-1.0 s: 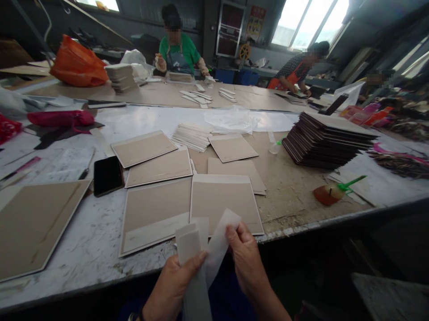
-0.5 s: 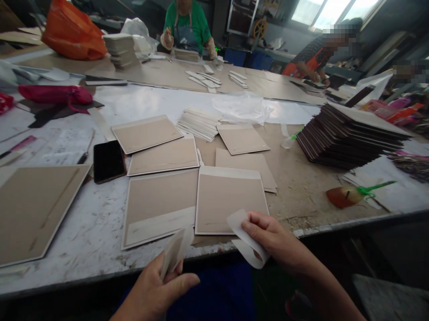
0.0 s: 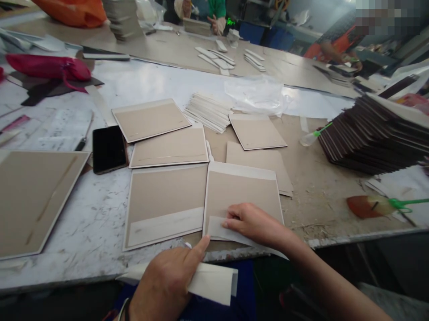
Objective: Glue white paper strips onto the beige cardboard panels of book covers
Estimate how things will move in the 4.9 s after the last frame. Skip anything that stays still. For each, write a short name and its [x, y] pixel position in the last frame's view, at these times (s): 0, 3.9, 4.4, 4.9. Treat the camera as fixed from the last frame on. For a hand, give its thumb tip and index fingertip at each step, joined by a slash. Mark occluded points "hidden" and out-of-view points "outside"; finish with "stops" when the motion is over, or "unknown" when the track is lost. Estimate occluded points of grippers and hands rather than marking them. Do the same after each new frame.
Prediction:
bunch of white paper strips: [194, 281] hidden hidden [180, 246]
white paper strip: [243, 237] [240, 230] [289, 239] [267, 249]
beige book cover panel: [243, 198] [230, 201] [257, 192] [249, 199]
right hand: [224, 224]/[234, 230] [286, 231]/[287, 229] [293, 239]/[294, 229] [345, 254]/[327, 236]

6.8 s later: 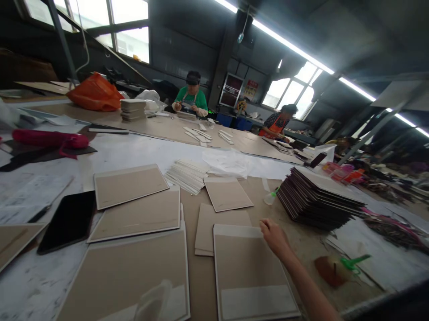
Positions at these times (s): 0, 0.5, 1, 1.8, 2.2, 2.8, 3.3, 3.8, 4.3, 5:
bunch of white paper strips: hidden [183, 225] [205, 214] [191, 300] outside outside outside outside outside outside
white paper strip: hidden hidden hidden hidden hidden outside outside [241, 300] [240, 298] [243, 292]
beige book cover panel: [227, 193] [227, 193] [226, 194] [239, 256] [244, 266] [239, 261] stops

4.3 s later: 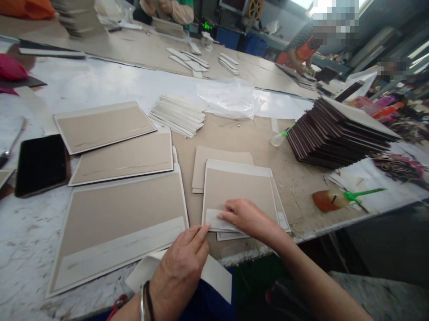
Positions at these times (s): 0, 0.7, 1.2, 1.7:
white paper strip: [238, 225] [229, 216] [222, 215] [219, 215]
right hand: [220, 214]/[229, 222] [276, 219]/[281, 225] [272, 219]/[277, 224] [271, 221]/[276, 223]

